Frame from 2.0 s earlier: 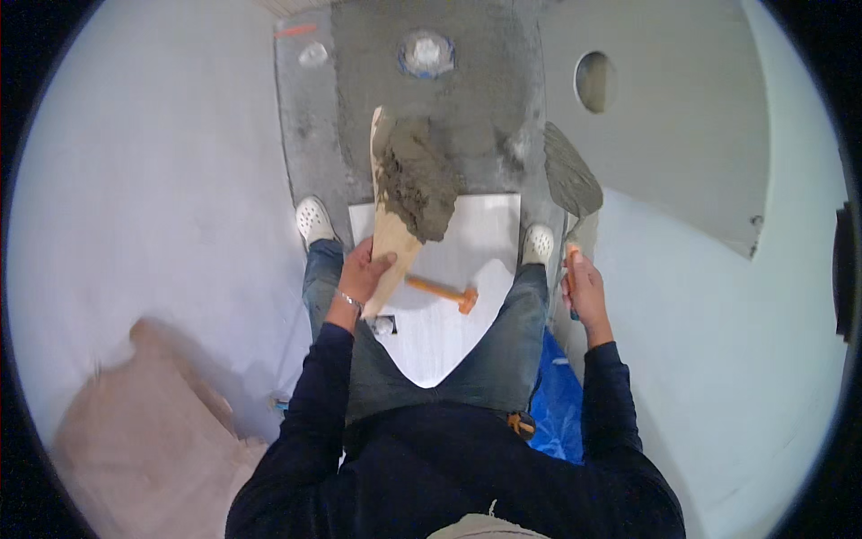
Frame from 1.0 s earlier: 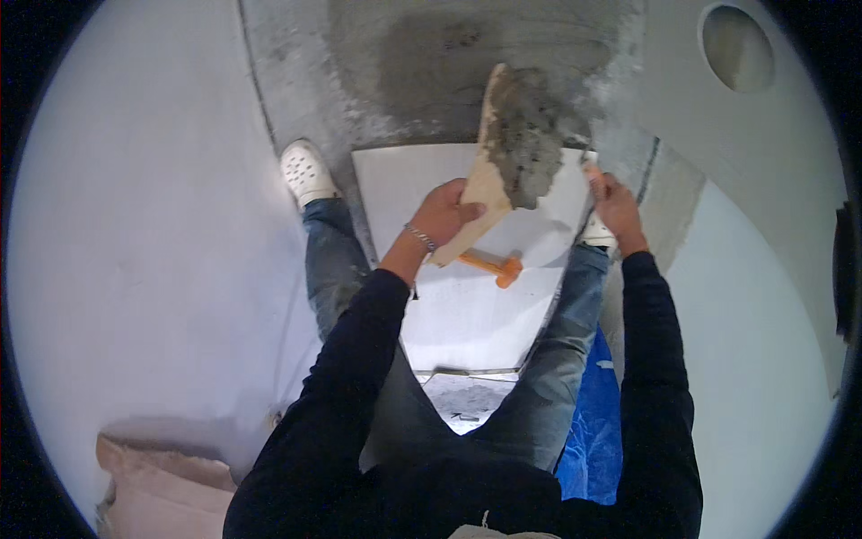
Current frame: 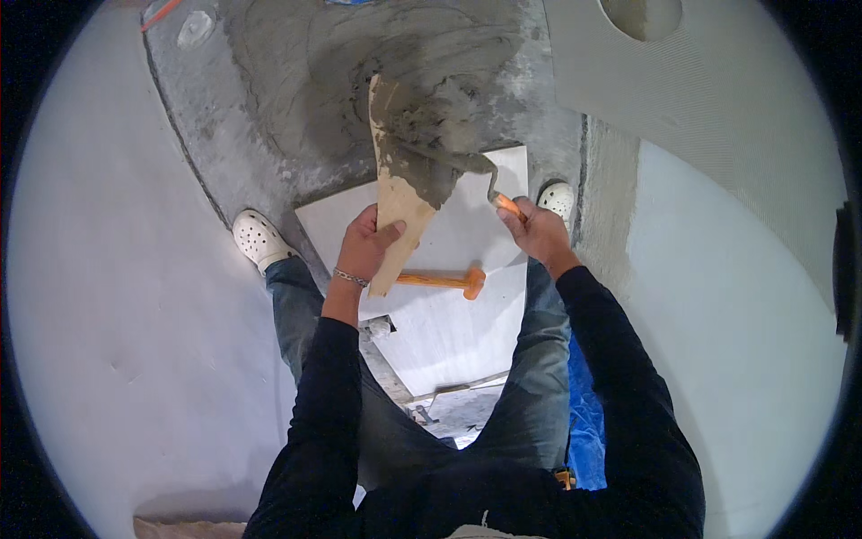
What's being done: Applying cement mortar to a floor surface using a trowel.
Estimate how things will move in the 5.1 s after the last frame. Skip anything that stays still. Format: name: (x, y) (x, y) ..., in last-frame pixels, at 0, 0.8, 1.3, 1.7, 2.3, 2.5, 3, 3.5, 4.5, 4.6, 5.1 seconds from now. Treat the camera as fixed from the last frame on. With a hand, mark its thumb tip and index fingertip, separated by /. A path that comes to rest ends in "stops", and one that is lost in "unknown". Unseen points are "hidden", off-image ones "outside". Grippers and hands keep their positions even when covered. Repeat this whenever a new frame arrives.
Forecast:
wooden mortar board: (404, 182) (382, 158) (332, 177) (332, 183) (311, 180) (304, 181) (312, 173) (302, 166) (317, 160) (302, 168) (305, 170)
trowel with orange handle: (471, 164) (469, 199) (483, 140) (543, 139) (522, 129) (461, 155) (475, 91) (463, 148) (524, 164) (503, 167) (496, 184)
left hand: (402, 223)/(402, 212) (398, 211)/(394, 200) (350, 219)/(351, 212) (347, 225)/(344, 218) (329, 217)/(331, 210) (327, 217)/(328, 211) (329, 210)/(332, 203) (323, 204)/(323, 196) (328, 201)/(333, 194) (321, 205)/(325, 197) (320, 206)/(324, 200)
right hand: (503, 215)/(516, 213) (510, 236)/(520, 232) (489, 188)/(493, 200) (538, 183)/(542, 194) (537, 150)/(520, 168) (492, 174)/(487, 200) (487, 127)/(498, 134) (473, 182)/(475, 199) (527, 173)/(505, 197) (517, 182)/(496, 206) (520, 206)/(501, 225)

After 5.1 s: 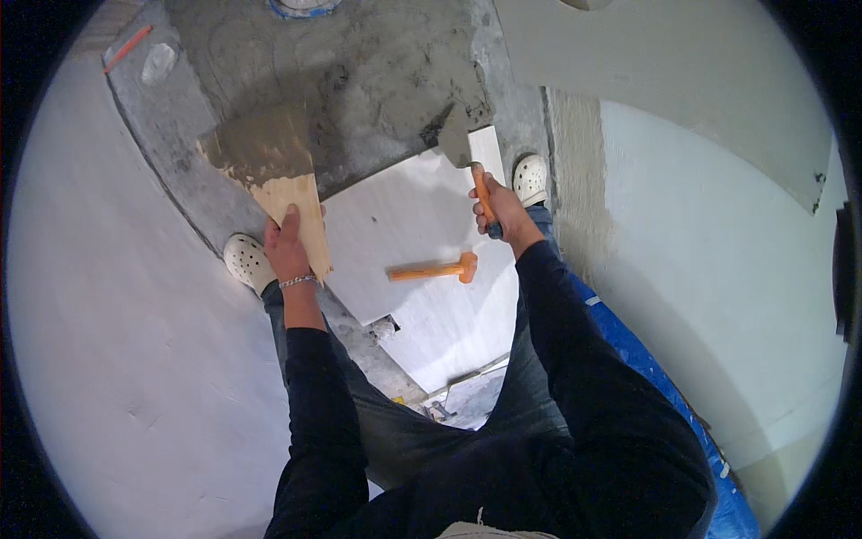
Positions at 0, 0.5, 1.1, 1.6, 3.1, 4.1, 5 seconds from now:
trowel with orange handle: (462, 155) (411, 182) (451, 133) (448, 140) (427, 161) (481, 137) (473, 94)
left hand: (293, 205)/(297, 199) (292, 207)/(296, 200) (298, 204)/(299, 196) (300, 199)/(306, 194) (302, 199)/(306, 193) (298, 199)/(304, 193) (301, 191)/(306, 183)
right hand: (489, 171)/(475, 194) (448, 193)/(435, 218) (476, 150)/(482, 173) (469, 153)/(487, 165) (459, 171)/(451, 198) (500, 153)/(518, 161) (487, 116)/(468, 134)

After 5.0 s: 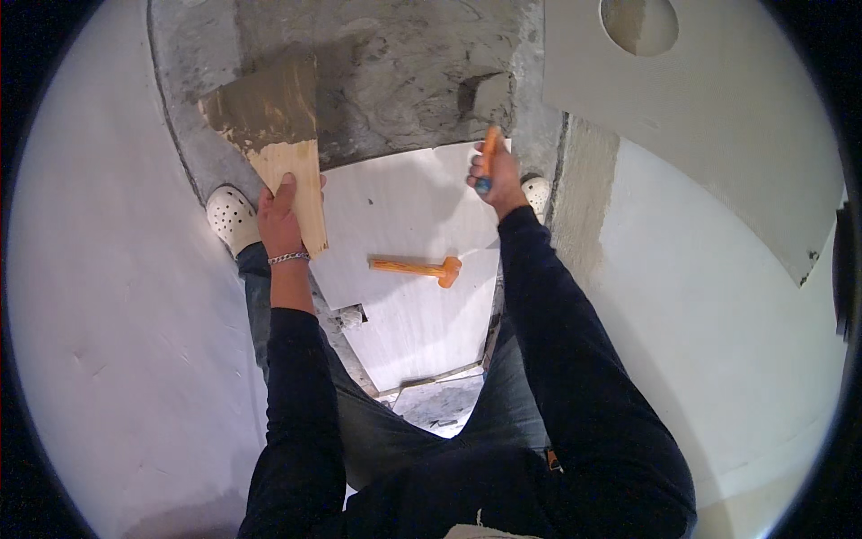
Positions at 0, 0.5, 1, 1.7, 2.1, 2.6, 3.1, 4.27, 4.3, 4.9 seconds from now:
wooden mortar board: (276, 135) (269, 142) (274, 135) (289, 133) (305, 122) (272, 133) (236, 162) (229, 178) (226, 182) (238, 172)
trowel with orange handle: (492, 110) (489, 101) (504, 109) (478, 162) (501, 167) (489, 155) (376, 160) (346, 133) (338, 142) (424, 73)
left hand: (294, 172)/(301, 164) (286, 178)/(294, 172) (289, 173)/(296, 167) (298, 164)/(303, 159) (306, 161)/(310, 156) (285, 169)/(293, 164) (256, 196)/(264, 184) (257, 202)/(265, 188) stops
right hand: (500, 136)/(476, 150) (505, 130)/(517, 139) (514, 133)/(514, 156) (481, 193)/(475, 208) (493, 194)/(479, 212) (496, 180)/(474, 195) (416, 180)/(408, 205) (389, 155)/(387, 178) (383, 162)/(392, 180) (456, 108)/(474, 107)

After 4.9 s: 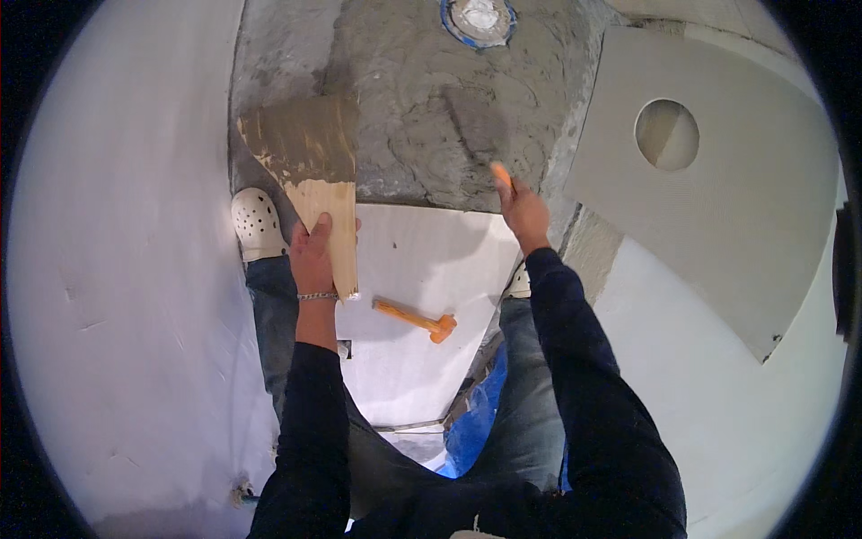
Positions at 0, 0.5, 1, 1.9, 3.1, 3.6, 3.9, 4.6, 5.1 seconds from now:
wooden mortar board: (312, 175) (314, 172) (317, 177) (394, 199) (385, 180) (358, 181) (358, 175) (423, 155) (308, 142)
trowel with orange handle: (485, 141) (469, 155) (455, 156) (438, 176) (470, 178) (479, 244) (420, 243) (622, 113) (653, 42)
left hand: (327, 213)/(332, 204) (324, 213)/(331, 203) (332, 215)/(336, 206) (375, 244)/(377, 233) (369, 214)/(370, 189) (353, 220)/(347, 189) (350, 222)/(336, 188) (368, 228)/(367, 173) (323, 186)/(297, 165)
right hand: (505, 180)/(517, 182) (480, 189)/(468, 202) (464, 205)/(461, 215) (468, 223)/(475, 210) (501, 232)/(470, 246) (498, 298)/(488, 308) (457, 302)/(462, 273) (597, 188)/(626, 173) (612, 100)/(640, 97)

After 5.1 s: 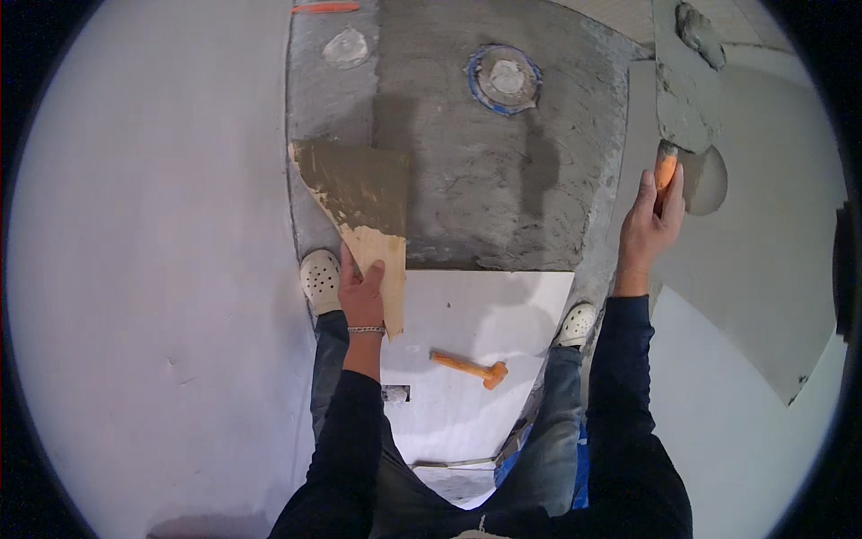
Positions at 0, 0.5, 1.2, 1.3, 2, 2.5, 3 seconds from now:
wooden mortar board: (364, 221) (354, 233) (358, 228) (356, 227) (473, 367) (423, 516) (423, 522)
trowel with orange handle: (684, 105) (608, 50) (477, 148) (488, 199) (568, 423) outside outside
left hand: (379, 264)/(354, 241) (372, 272)/(347, 252) (371, 269)/(346, 243) (372, 267)/(350, 241) (484, 397)/(466, 363) (426, 535)/(355, 479) (359, 520)/(361, 484)
right hand: (646, 176)/(673, 168) (528, 131)/(564, 107) (464, 205)/(461, 215) (472, 255)/(472, 269) (531, 470)/(537, 457) (512, 525)/(521, 516) (496, 538)/(521, 518)

